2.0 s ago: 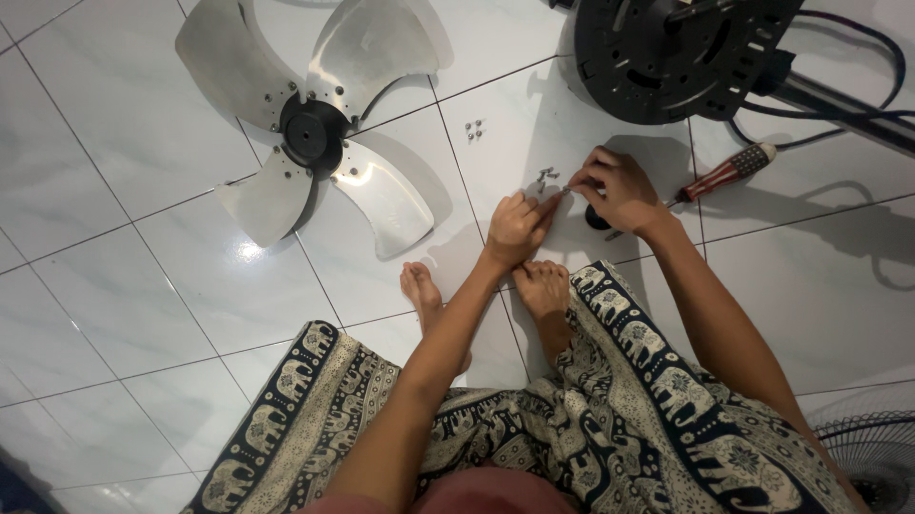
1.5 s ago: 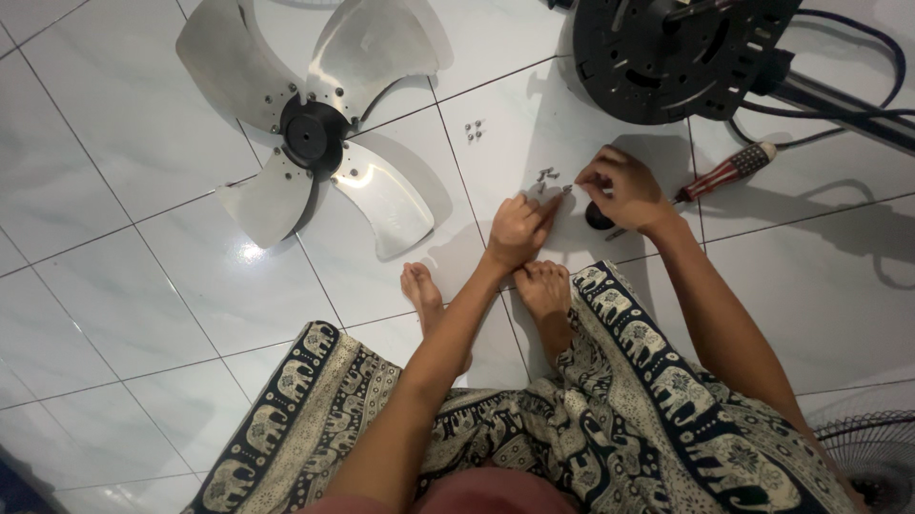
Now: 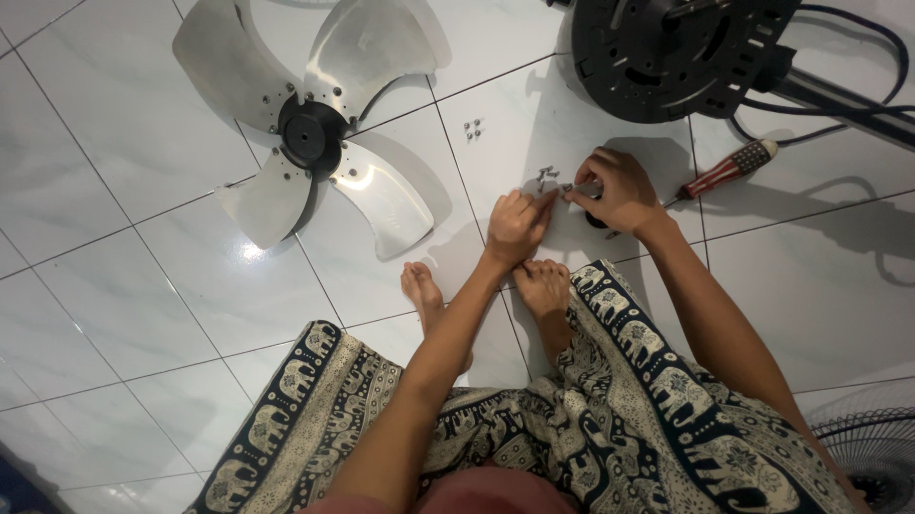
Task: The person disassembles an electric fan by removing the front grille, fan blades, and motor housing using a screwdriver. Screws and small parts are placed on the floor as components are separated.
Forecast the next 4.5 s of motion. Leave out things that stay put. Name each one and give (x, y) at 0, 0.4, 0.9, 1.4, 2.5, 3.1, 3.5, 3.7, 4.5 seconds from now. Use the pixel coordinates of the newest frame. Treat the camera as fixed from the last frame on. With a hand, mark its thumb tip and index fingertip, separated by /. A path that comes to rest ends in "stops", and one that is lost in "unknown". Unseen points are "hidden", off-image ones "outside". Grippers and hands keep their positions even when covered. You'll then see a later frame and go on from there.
black fan motor housing: (668, 44) (668, 44) (668, 44) (668, 44) (668, 44) (668, 44) (672, 13) (669, 9) (677, 3)
left hand: (550, 207)/(555, 189) (546, 207)/(547, 196) (501, 188)/(497, 185) (545, 197)/(538, 150) (542, 177)/(542, 154) (617, 21)/outside outside (650, 55)/outside (648, 109)/outside
right hand: (566, 200)/(584, 184) (573, 206)/(587, 182) (624, 184)/(646, 173) (611, 178)/(629, 174) (551, 174)/(556, 172) (717, 129)/(732, 122) (737, 69)/outside (686, 129)/outside (712, 110)/outside

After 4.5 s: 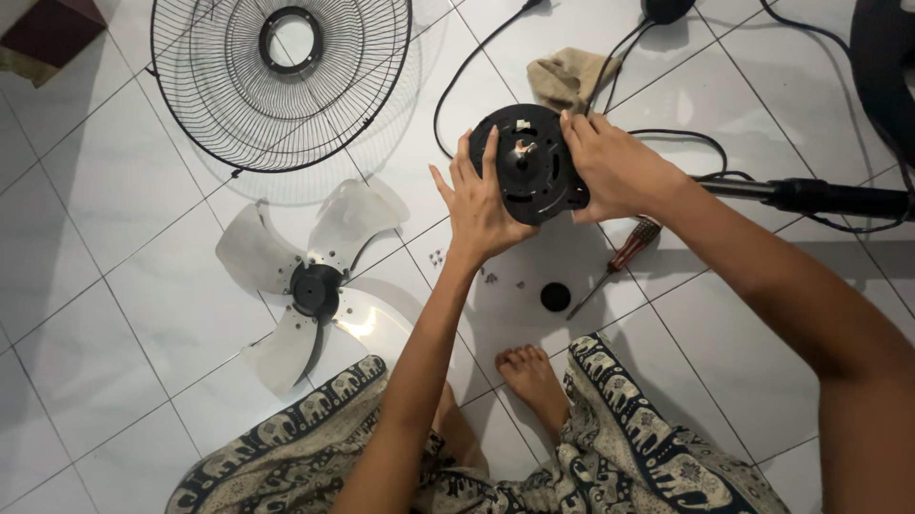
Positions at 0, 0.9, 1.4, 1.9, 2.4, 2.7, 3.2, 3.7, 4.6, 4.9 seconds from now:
black fan motor housing: (525, 163) (514, 162) (517, 163) (514, 168) (512, 163) (513, 163) (509, 160) (511, 164) (533, 187) (533, 187)
red screwdriver handle: (633, 244) (633, 244) (633, 244) (633, 244) (633, 244) (633, 244) (633, 244) (640, 264) (652, 297) (680, 302)
metal screwdriver shaft: (588, 297) (588, 297) (588, 297) (588, 297) (588, 297) (588, 297) (588, 297) (588, 297) (614, 291) (543, 273)
left hand: (537, 225)/(492, 128) (539, 217)/(446, 163) (535, 213)/(467, 157) (539, 222)/(457, 153) (529, 218)/(461, 142) (531, 217)/(465, 138) (535, 202)/(460, 132) (534, 205)/(459, 133) (604, 301)/(602, 292) (531, 288)/(540, 277)
right hand: (577, 216)/(571, 114) (563, 201)/(542, 169) (561, 202)/(544, 171) (564, 215)/(549, 171) (539, 215)/(526, 165) (527, 207)/(518, 162) (536, 182)/(532, 157) (590, 241)/(573, 218) (623, 306)/(625, 282) (648, 304)/(661, 308)

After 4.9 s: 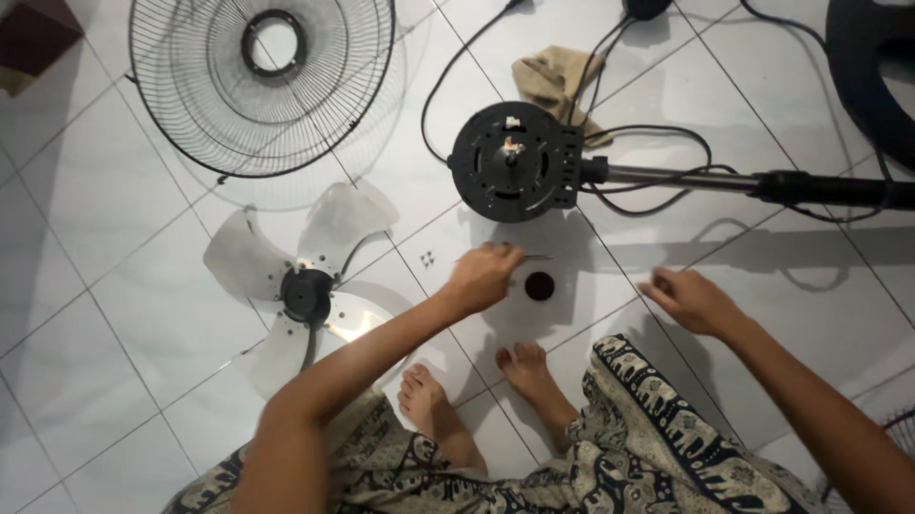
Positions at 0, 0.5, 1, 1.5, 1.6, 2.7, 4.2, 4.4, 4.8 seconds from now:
black fan motor housing: (512, 161) (512, 161) (512, 161) (525, 150) (525, 150) (527, 148) (528, 150) (528, 150) (520, 151)
red screwdriver handle: (663, 283) (629, 267) stops
metal screwdriver shaft: (529, 257) (568, 252) (563, 250) (565, 231) (562, 232) (547, 228) (548, 231) (565, 219) (584, 213)
left hand: (517, 270)/(525, 260) (570, 266)/(573, 261) (534, 197)/(500, 159) (530, 223)/(519, 105) (532, 224)/(520, 105) (524, 212)/(519, 110) (525, 215)/(520, 114) (527, 216)/(521, 113) (522, 216)/(514, 110)
right hand: (633, 287)/(646, 292) (586, 250)/(585, 237) (575, 265)/(565, 261) (572, 237)/(562, 246) (573, 238)/(559, 250) (552, 231)/(543, 239) (558, 229)/(558, 251) (563, 227)/(562, 249) (574, 227)/(575, 229)

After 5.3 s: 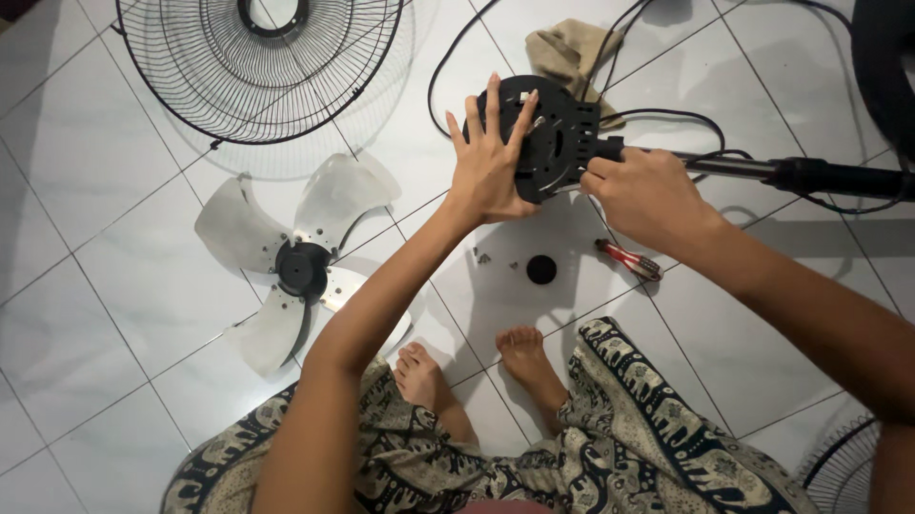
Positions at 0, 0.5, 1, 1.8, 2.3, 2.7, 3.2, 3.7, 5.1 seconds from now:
black fan motor housing: (535, 136) (534, 138) (532, 138) (530, 137) (527, 142) (529, 135) (522, 132) (514, 133) (515, 140)
metal screwdriver shaft: (569, 187) (547, 189) (551, 186) (560, 179) (558, 191) (526, 223) (487, 175) (475, 168) (477, 170)
left hand: (529, 208)/(532, 92) (535, 201)/(527, 94) (526, 205)/(530, 93) (528, 204)/(531, 92) (527, 213)/(508, 108) (517, 207)/(463, 112) stops
right hand: (605, 190)/(601, 191) (584, 202)/(589, 196) (589, 177)/(595, 179) (579, 162)/(578, 163) (592, 185)/(591, 180) (549, 233)/(553, 223) (517, 199)/(518, 179) (499, 164)/(508, 154) (493, 161)/(497, 157)

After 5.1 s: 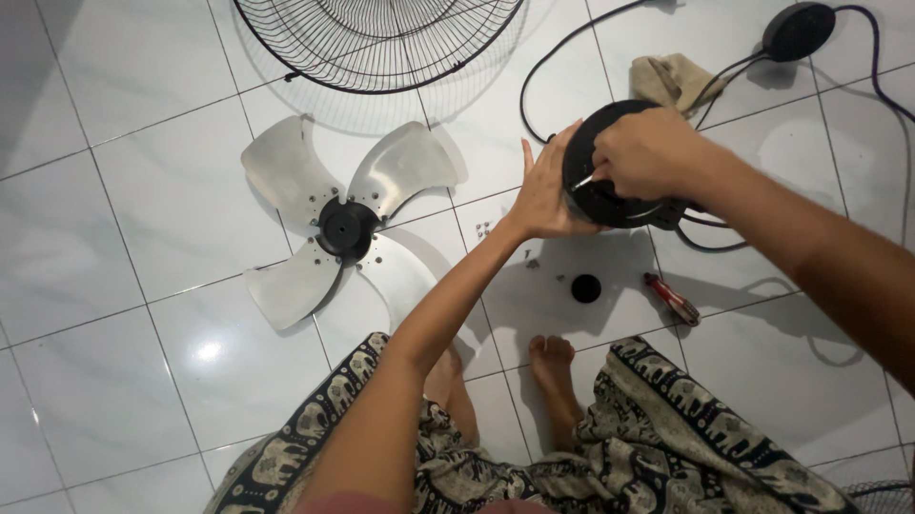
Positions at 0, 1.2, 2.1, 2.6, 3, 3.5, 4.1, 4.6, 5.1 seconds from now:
black fan motor housing: (626, 163) (641, 158) (644, 117) stops
metal screwdriver shaft: (583, 181) (601, 257) (685, 160) (658, 154) (656, 155) (650, 156) (666, 167) (657, 169) (642, 168)
left hand: (605, 228)/(579, 122) (619, 230)/(665, 134) (639, 140)/(664, 52) (634, 140)/(662, 52) (633, 146)/(663, 58) (630, 154)/(665, 59) (626, 159)/(662, 65) (627, 158)/(658, 65) (621, 166)/(656, 71)
right hand: (605, 177)/(607, 174) (604, 264)/(604, 263) (685, 179)/(675, 183) (649, 168)/(635, 176) (652, 168)/(643, 175) (642, 168)/(629, 174) (667, 177)/(661, 186) (657, 177)/(648, 189) (643, 173)/(638, 176)

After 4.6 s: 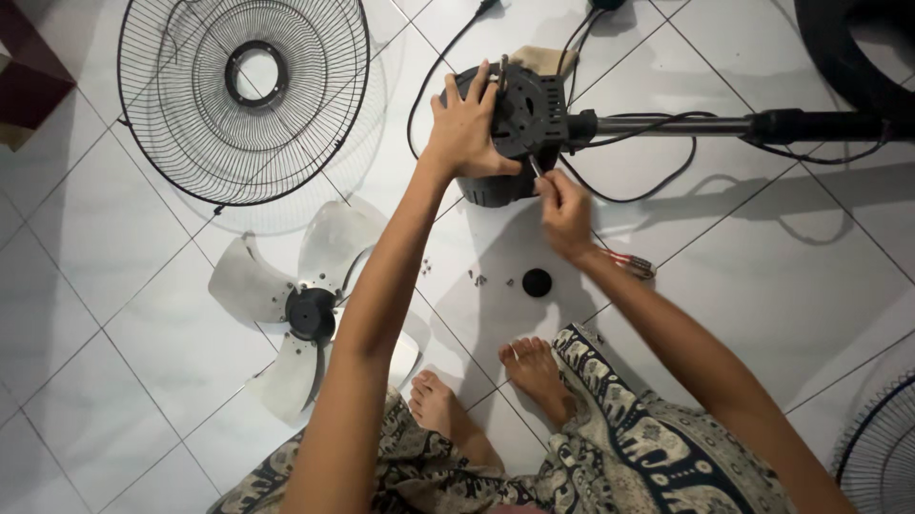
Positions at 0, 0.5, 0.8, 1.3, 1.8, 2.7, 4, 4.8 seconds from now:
metal screwdriver shaft: (536, 167) (529, 169) (533, 170) (537, 181) (542, 182) (549, 187) (541, 187) hidden
left hand: (511, 169)/(492, 81) (508, 178)/(490, 87) (509, 179)/(489, 90) (521, 189)/(496, 97) (521, 188)/(499, 100) (519, 192)/(499, 108) (514, 194)/(497, 108) (482, 194)/(469, 211)
right hand: (538, 175)/(540, 188) (532, 174)/(531, 178) (542, 174)/(541, 177) (548, 165)/(537, 192) (548, 179)/(548, 193) (544, 193)/(541, 190) (547, 186)/(554, 191) (544, 216)/(550, 207)

